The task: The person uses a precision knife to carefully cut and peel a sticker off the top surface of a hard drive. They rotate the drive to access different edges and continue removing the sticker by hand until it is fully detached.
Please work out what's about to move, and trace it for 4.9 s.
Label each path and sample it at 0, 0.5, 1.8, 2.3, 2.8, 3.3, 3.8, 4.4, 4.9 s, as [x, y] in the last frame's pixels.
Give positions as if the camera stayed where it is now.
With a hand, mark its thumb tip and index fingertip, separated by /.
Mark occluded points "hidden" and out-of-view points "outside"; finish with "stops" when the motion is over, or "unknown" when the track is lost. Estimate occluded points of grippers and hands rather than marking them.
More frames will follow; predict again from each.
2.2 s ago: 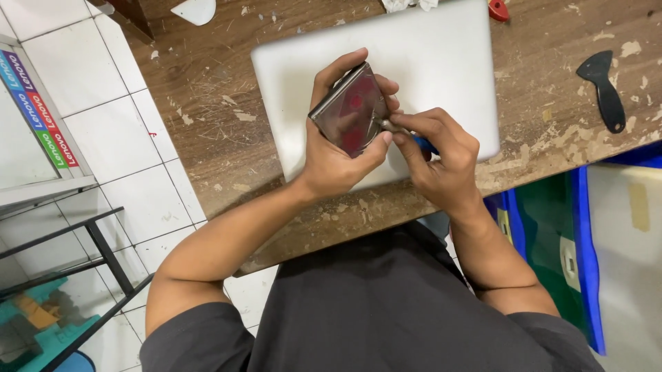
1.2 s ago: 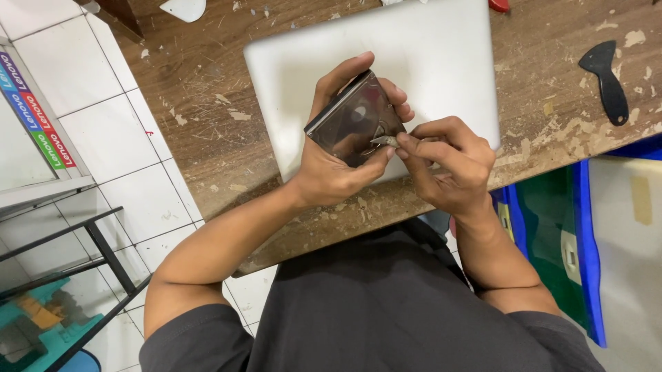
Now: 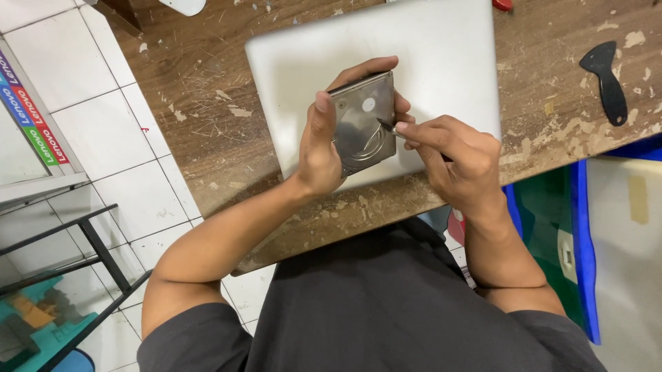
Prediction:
blue and silver precision knife: [422, 143] [423, 144] [428, 150] [427, 152] [424, 155] [420, 158] [420, 161] stops
left hand: [320, 97]/[392, 64] [316, 74]/[392, 64] [321, 75]/[390, 65] [322, 75]/[392, 68] [321, 74]/[393, 70] [321, 72]/[391, 70] [324, 73]/[389, 71] [331, 73]/[395, 76] [337, 73]/[399, 82]
right hand: [418, 130]/[402, 129] [421, 134]/[401, 127] [412, 137]/[405, 135] [405, 139]/[402, 141] [404, 144]/[396, 141] [404, 147]/[392, 139] [395, 153]/[393, 150] [400, 155]/[392, 146] [394, 160]/[391, 150]

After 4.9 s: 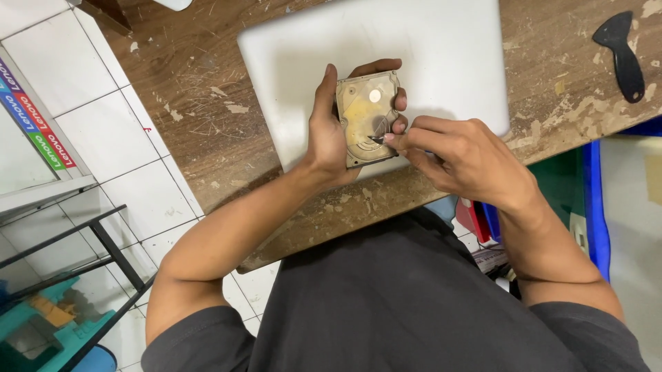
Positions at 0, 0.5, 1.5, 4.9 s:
silver hard drive: [368, 118] [362, 111] [362, 110] [355, 88]
blue and silver precision knife: [428, 153] [426, 150] [438, 135] hidden
left hand: [334, 64]/[399, 70] [322, 56]/[394, 58] [316, 61]/[389, 49] [326, 46]/[372, 25]
right hand: [397, 152]/[394, 141] [401, 148]/[395, 140] [417, 122]/[410, 120] outside

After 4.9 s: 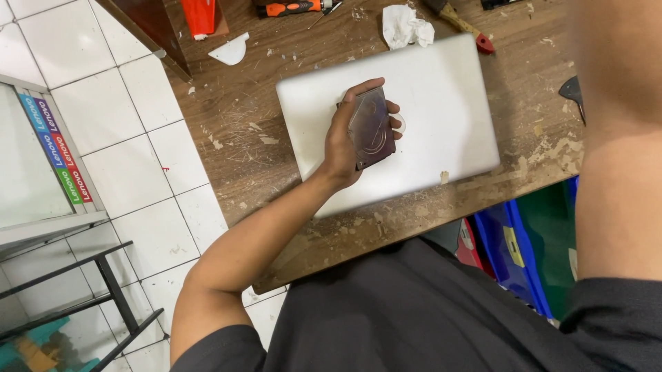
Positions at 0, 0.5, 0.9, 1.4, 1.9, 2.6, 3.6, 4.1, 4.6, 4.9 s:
silver hard drive: [370, 127] [370, 125] [364, 122] [372, 123] [379, 120] [378, 121] [354, 109] [342, 99] [342, 90] [342, 91]
blue and silver precision knife: hidden hidden hidden [415, 87] [424, 77] [424, 79] [427, 76] [408, 97] [414, 85] [415, 90]
left hand: [349, 94]/[384, 81] [346, 95]/[382, 80] [332, 86]/[379, 75] [382, 109]/[377, 70] [398, 126]/[385, 70] [386, 111]/[388, 77] [340, 92]/[350, 65] [340, 94]/[331, 56] [377, 105]/[324, 52] [378, 105]/[327, 52]

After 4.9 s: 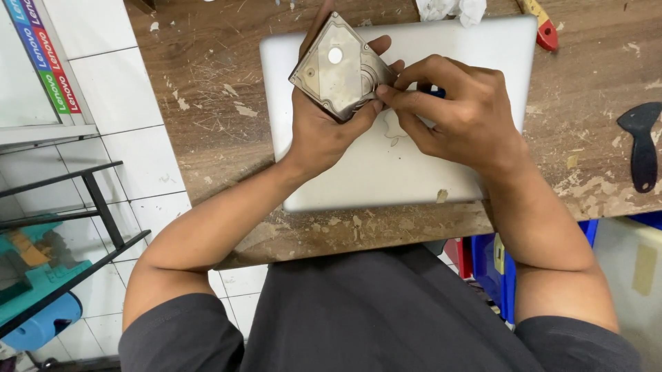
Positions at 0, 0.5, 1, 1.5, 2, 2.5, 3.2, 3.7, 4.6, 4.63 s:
silver hard drive: [340, 70] [337, 70] [334, 70] [344, 79] [357, 97] [362, 102] [372, 109] [373, 111] [372, 117] [372, 117]
blue and silver precision knife: [434, 91] [428, 95] [413, 100] [418, 98] [438, 91] [440, 93] [449, 81] [450, 79] [443, 74] [443, 74]
left hand: [384, 98]/[329, 11] [382, 97]/[328, 14] [274, 57]/[361, 47] [282, 58]/[363, 28] [296, 62]/[379, 36] [304, 69]/[382, 58] [319, 63]/[404, 69] [325, 56]/[411, 80] [345, 59]/[411, 107] [345, 58]/[411, 107]
right hand: [390, 87]/[388, 97] [397, 90]/[374, 96] [379, 96]/[361, 93] [386, 95]/[369, 99] [373, 98]/[386, 115] [369, 103]/[386, 116] [383, 104]/[388, 110] [382, 106]/[393, 113] [385, 99]/[389, 120] [385, 98]/[389, 121]

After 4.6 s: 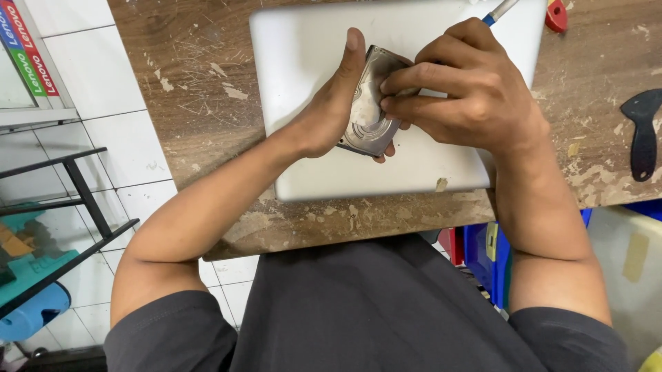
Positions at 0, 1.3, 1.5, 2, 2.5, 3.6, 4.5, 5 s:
blue and silver precision knife: [451, 56] [443, 59] [442, 60] [439, 66] [442, 65] [445, 66] [434, 70] [438, 69]
left hand: [348, 35]/[415, 92] [350, 27]/[419, 92] [349, 26]/[416, 93] [357, 34]/[407, 116] [357, 32]/[413, 105] [353, 30]/[425, 93] [355, 33]/[414, 109] [355, 35]/[411, 113]
right hand: [388, 81]/[391, 107] [372, 97]/[383, 99] [372, 96]/[383, 96] [370, 106]/[386, 113] [374, 98]/[388, 112] [376, 105]/[387, 110] [370, 105]/[381, 117] [373, 107]/[384, 116]

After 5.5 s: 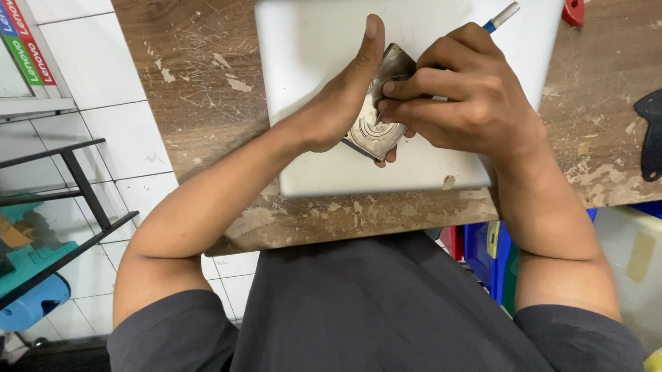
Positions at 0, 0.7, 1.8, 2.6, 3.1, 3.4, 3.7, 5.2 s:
left hand: [371, 19]/[431, 99] [377, 24]/[412, 106] [372, 21]/[443, 74] [375, 20]/[427, 100] [376, 22]/[433, 89] [379, 23]/[406, 110] [372, 22]/[436, 96] [370, 20]/[435, 90]

